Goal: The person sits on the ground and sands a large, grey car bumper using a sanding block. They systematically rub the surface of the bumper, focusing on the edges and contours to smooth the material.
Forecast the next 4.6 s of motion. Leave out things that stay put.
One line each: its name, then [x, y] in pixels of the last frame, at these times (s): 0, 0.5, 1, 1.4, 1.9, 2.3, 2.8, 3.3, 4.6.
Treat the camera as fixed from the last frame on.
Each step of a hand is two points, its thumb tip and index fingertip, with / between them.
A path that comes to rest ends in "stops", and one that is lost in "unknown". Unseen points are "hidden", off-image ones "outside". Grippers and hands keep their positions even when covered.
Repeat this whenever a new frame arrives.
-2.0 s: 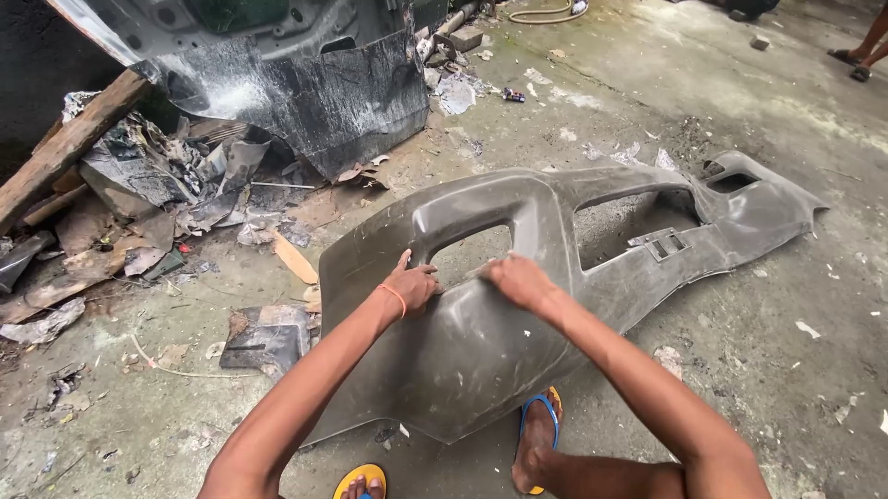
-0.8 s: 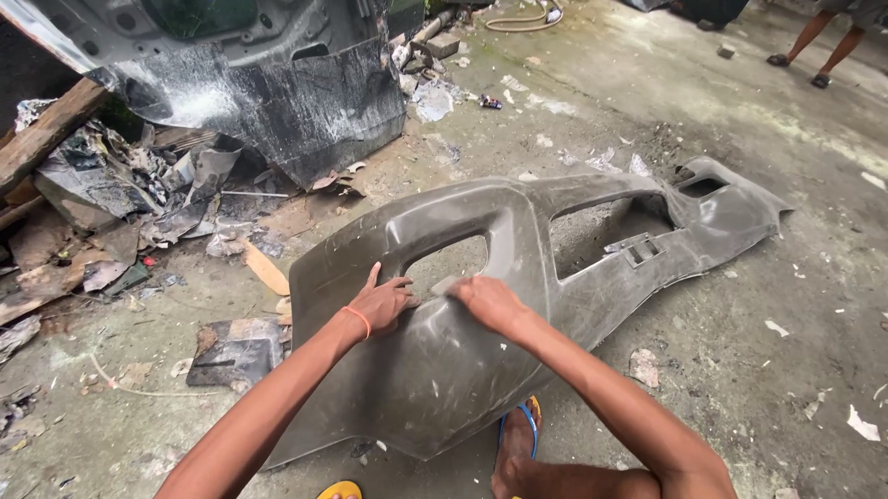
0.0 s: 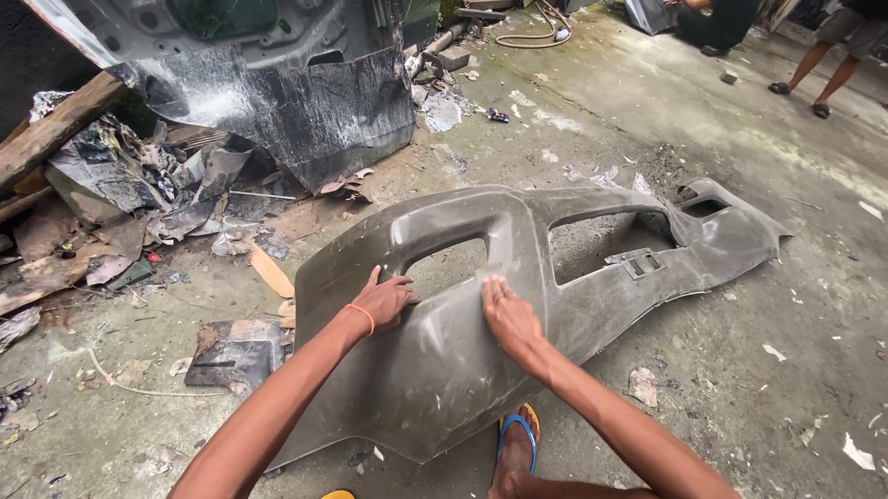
small grey sanding pad: [491, 279] [487, 285] [470, 296] [484, 284] [479, 308] [479, 293] [478, 308] [454, 287] [471, 290]
left hand: [399, 303]/[412, 305] [397, 302]/[409, 301] [396, 303]/[406, 300] [400, 304]/[410, 305] [403, 302]/[411, 305] [400, 303]/[410, 304] [405, 297]/[411, 302] [413, 301]/[415, 306] [418, 313]/[421, 317]
right hand: [495, 305]/[487, 285] [511, 296]/[488, 283] [478, 312]/[482, 310] [497, 303]/[498, 299] [488, 322]/[489, 302] [481, 303]/[488, 288] [491, 339]/[483, 299] [476, 313]/[463, 300] [497, 296]/[475, 292]

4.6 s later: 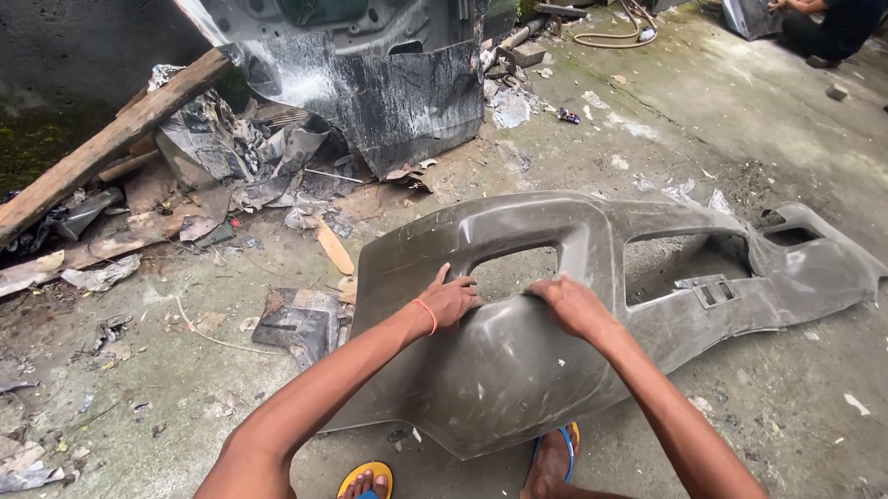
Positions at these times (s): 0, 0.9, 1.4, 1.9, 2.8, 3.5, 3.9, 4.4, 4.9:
large grey car bumper: [605, 298] [599, 296] [595, 292] [598, 298] [598, 298] [598, 302] [594, 294] [590, 284] [588, 281]
small grey sanding pad: [530, 290] [524, 285] [506, 296] [463, 336] hidden hidden [441, 346] [434, 399] [491, 351]
left hand: [471, 306]/[473, 310] [465, 294]/[470, 299] [458, 288]/[463, 293] [459, 289]/[466, 297] [462, 291]/[468, 287] [465, 293]/[468, 287] [455, 292]/[460, 288] [445, 287]/[454, 285] [440, 284]/[454, 280]
right hand: [557, 299]/[534, 292] [535, 311]/[523, 296] [526, 325]/[504, 300] [481, 360]/[459, 342] [454, 335]/[441, 321] [448, 351]/[434, 338] [462, 375]/[438, 357] [467, 427]/[439, 410] [512, 381]/[488, 362]

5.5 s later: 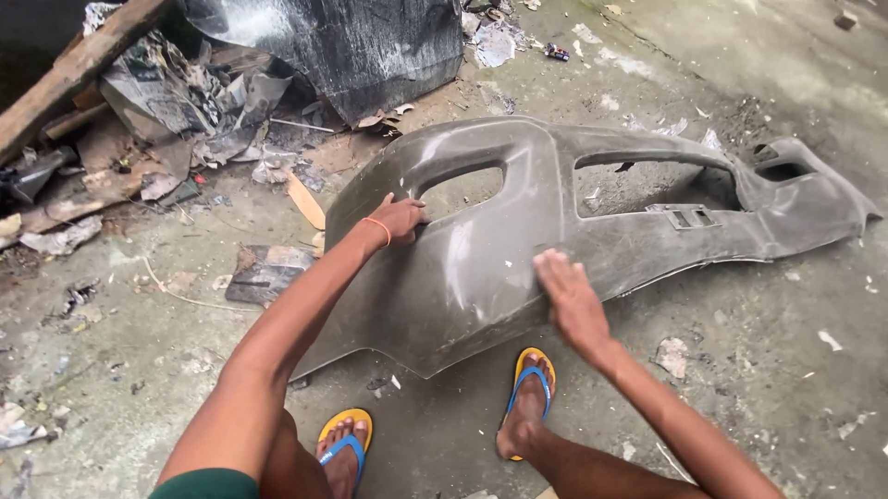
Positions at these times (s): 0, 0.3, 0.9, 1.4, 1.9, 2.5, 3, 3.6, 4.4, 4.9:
large grey car bumper: [558, 223] [570, 237] [574, 249] [589, 246] [588, 248] [566, 238] [551, 219] [538, 199] [538, 218] [488, 249]
small grey sanding pad: [542, 256] [440, 316] [456, 239] [524, 218] [528, 203] [497, 238] [542, 260] hidden hidden [521, 254]
left hand: [409, 233]/[422, 227] [422, 242]/[431, 238] [435, 247]/[436, 250] [443, 258]/[445, 261] [440, 257]/[441, 263] [424, 244]/[434, 245] [415, 229]/[423, 222] [456, 196]/[443, 189] [445, 194]/[415, 213] [378, 236]/[353, 261]
right hand: [564, 302]/[535, 260] [478, 342]/[442, 325] [494, 270]/[452, 245] [540, 246]/[518, 226] [537, 230]/[522, 209] [522, 276]/[491, 244] [553, 307]/[533, 266] [534, 323]/[504, 300] [591, 296]/[585, 257] [545, 297]/[518, 258]

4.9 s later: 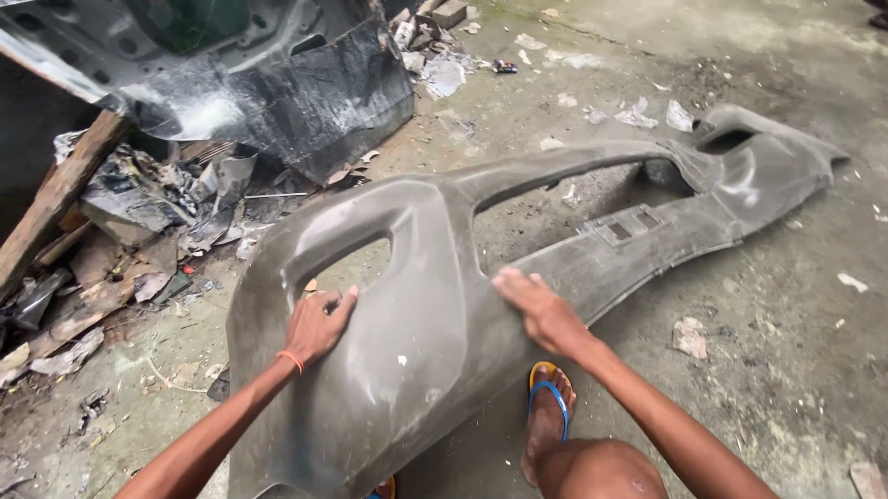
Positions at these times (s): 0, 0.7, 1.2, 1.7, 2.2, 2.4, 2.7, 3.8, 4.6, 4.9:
large grey car bumper: [465, 280] [467, 305] [467, 321] [485, 322] [489, 329] [493, 329] [493, 328] [505, 339] stops
small grey sanding pad: [499, 277] [494, 262] [423, 244] hidden hidden hidden hidden [502, 199] [481, 206] [482, 208]
left hand: [353, 294]/[335, 323] [369, 328]/[353, 356] [368, 335]/[352, 361] [376, 346]/[356, 368] [380, 356]/[361, 378] [386, 361]/[365, 381] [386, 362]/[365, 383] [401, 388]/[382, 405] [404, 394]/[383, 408] [405, 396]/[382, 407]
right hand: [534, 315]/[496, 282] [498, 286]/[492, 259] [453, 268]/[415, 247] [435, 234]/[401, 203] [493, 201]/[475, 202] [467, 212]/[441, 205] [526, 197]/[504, 191] [518, 199]/[507, 202] [502, 203]/[483, 209] [499, 208]/[479, 213]

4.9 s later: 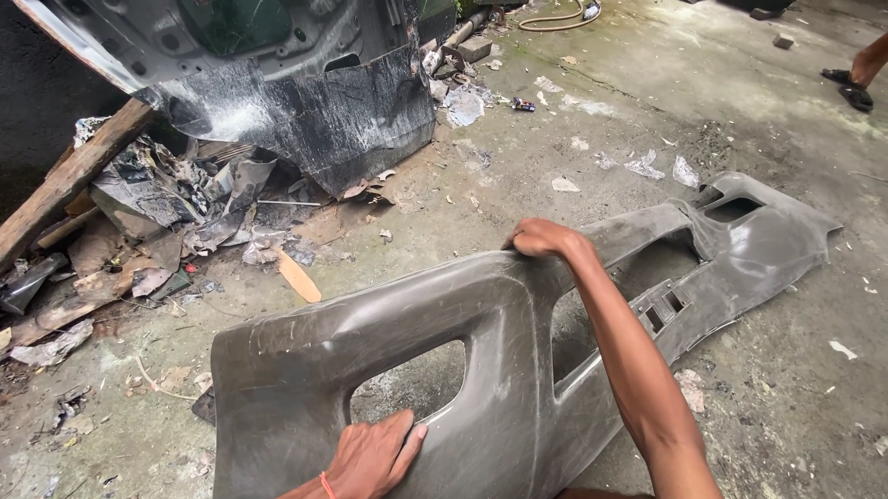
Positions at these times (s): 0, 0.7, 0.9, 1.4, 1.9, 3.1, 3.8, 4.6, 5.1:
large grey car bumper: [533, 381] [535, 377] [534, 373] [531, 369] [518, 354] [523, 360] [529, 366] [527, 356] [526, 353]
small grey sanding pad: [509, 244] [517, 241] [515, 242] [509, 232] [503, 242] [537, 257] [538, 266] [567, 247] [559, 248]
left hand: [421, 430]/[396, 440] [418, 346]/[386, 285] [396, 283]/[361, 270] [353, 269]/[323, 304] [348, 257]/[318, 297] [352, 293]/[330, 331] [345, 302]/[314, 341] [339, 290]/[302, 334] [339, 286]/[300, 330]
right hand: [527, 247]/[504, 249] [510, 243]/[502, 235] [506, 253]/[502, 254] [508, 242]/[501, 245] [516, 257]/[494, 253] [552, 263]/[529, 262] [559, 273]/[526, 267] [592, 261]/[560, 247] [570, 257]/[550, 248]

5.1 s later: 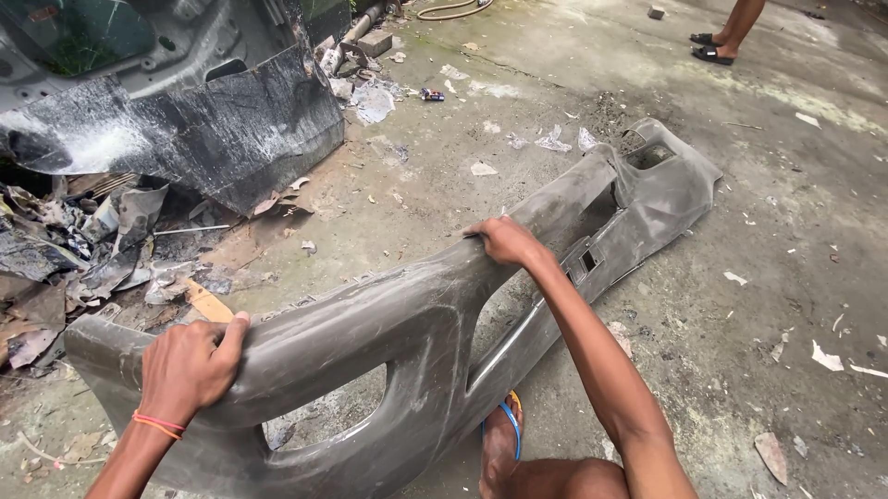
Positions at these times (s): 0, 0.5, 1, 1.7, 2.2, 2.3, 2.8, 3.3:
small grey sanding pad: [473, 234] [471, 238] [475, 237] [485, 239] [478, 241] [447, 258] [442, 258] [345, 281]
left hand: [243, 316]/[205, 372] [247, 320]/[207, 374] [247, 321]/[212, 371] [249, 332]/[235, 383] [247, 331]/[221, 382] [249, 331]/[221, 385] [246, 323]/[221, 375] [288, 314]/[275, 261]
right hand: [484, 242]/[466, 236] [486, 250]/[465, 243] [499, 248]/[468, 240] [506, 246]/[479, 244] [495, 259]/[480, 258] [466, 266]/[438, 268] [466, 276]/[437, 276] [373, 288]/[359, 285]

